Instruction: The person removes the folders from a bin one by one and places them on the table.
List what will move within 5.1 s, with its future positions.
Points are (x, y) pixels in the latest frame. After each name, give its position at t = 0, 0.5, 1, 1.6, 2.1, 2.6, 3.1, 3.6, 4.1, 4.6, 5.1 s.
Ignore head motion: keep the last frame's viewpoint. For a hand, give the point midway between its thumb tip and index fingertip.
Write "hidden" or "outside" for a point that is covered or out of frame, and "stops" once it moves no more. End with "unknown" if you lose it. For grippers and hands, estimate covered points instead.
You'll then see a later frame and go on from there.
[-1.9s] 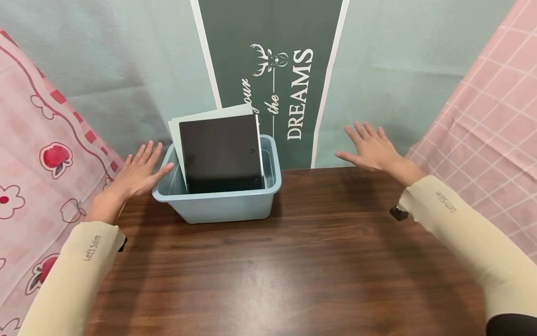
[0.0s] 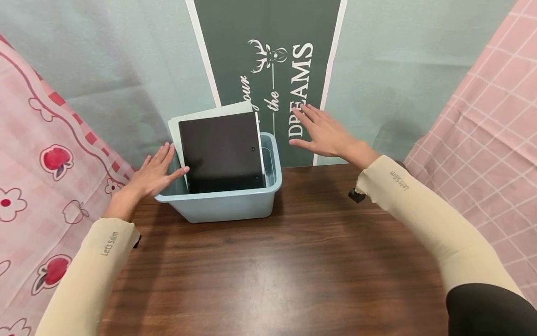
right hand: (298, 124) (284, 125) (273, 123) unknown

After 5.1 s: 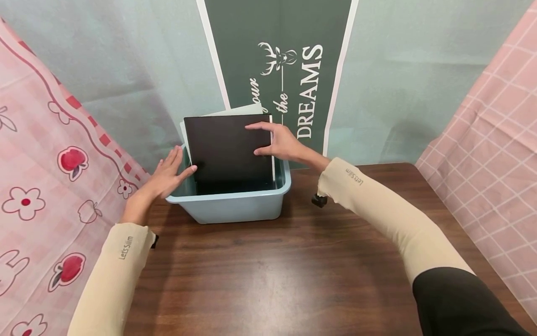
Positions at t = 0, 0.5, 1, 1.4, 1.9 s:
black folder: (230, 156) (233, 156) (236, 154) (241, 148) (247, 138)
right hand: (254, 139) (258, 138) (262, 137) (267, 132) (278, 122)

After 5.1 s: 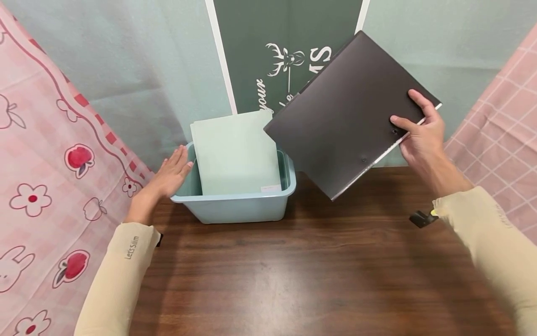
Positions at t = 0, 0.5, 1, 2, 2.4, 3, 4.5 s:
black folder: (351, 116) (367, 123) (381, 132) (396, 157) (399, 167) (404, 178) (415, 197)
right hand: (408, 104) (424, 107) (434, 111) (442, 124) (441, 132) (439, 139) (437, 167)

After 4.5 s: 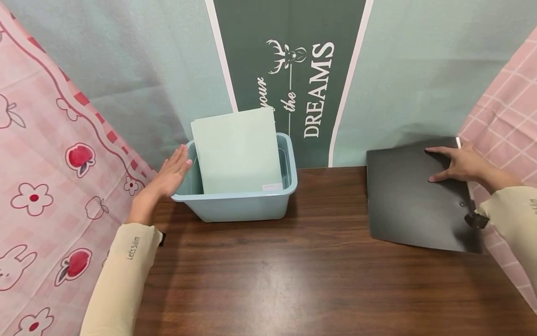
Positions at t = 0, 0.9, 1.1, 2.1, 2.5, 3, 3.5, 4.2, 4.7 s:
black folder: (419, 196) (419, 204) stops
right hand: (441, 165) (437, 178) (436, 179) (433, 183) (434, 182) (424, 166) (413, 151) (386, 133) (374, 132)

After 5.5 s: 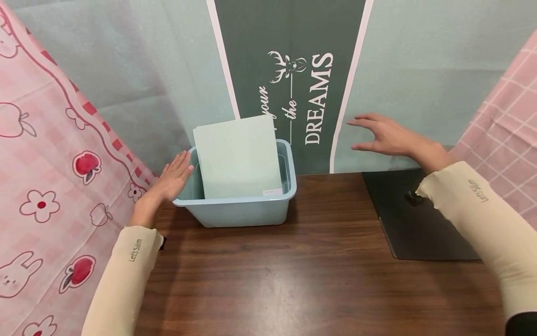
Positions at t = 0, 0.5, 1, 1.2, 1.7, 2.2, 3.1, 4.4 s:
right hand: (358, 135) (348, 135) (340, 135) (337, 135) (328, 137) (321, 138) (310, 139) (289, 143)

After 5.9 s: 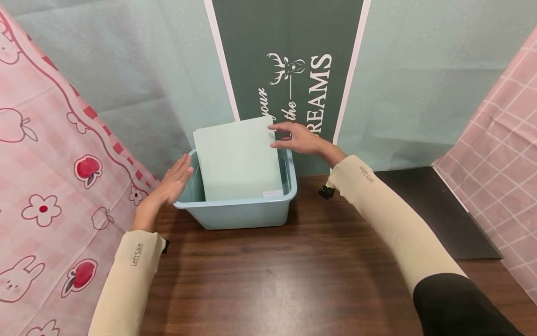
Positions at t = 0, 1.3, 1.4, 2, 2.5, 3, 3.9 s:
pale green folder: (238, 162) (238, 162) (239, 162) (239, 161) (241, 160) (243, 159) (250, 154)
right hand: (275, 135) (263, 137) (263, 138) (264, 142) (263, 142) (266, 141) (276, 134)

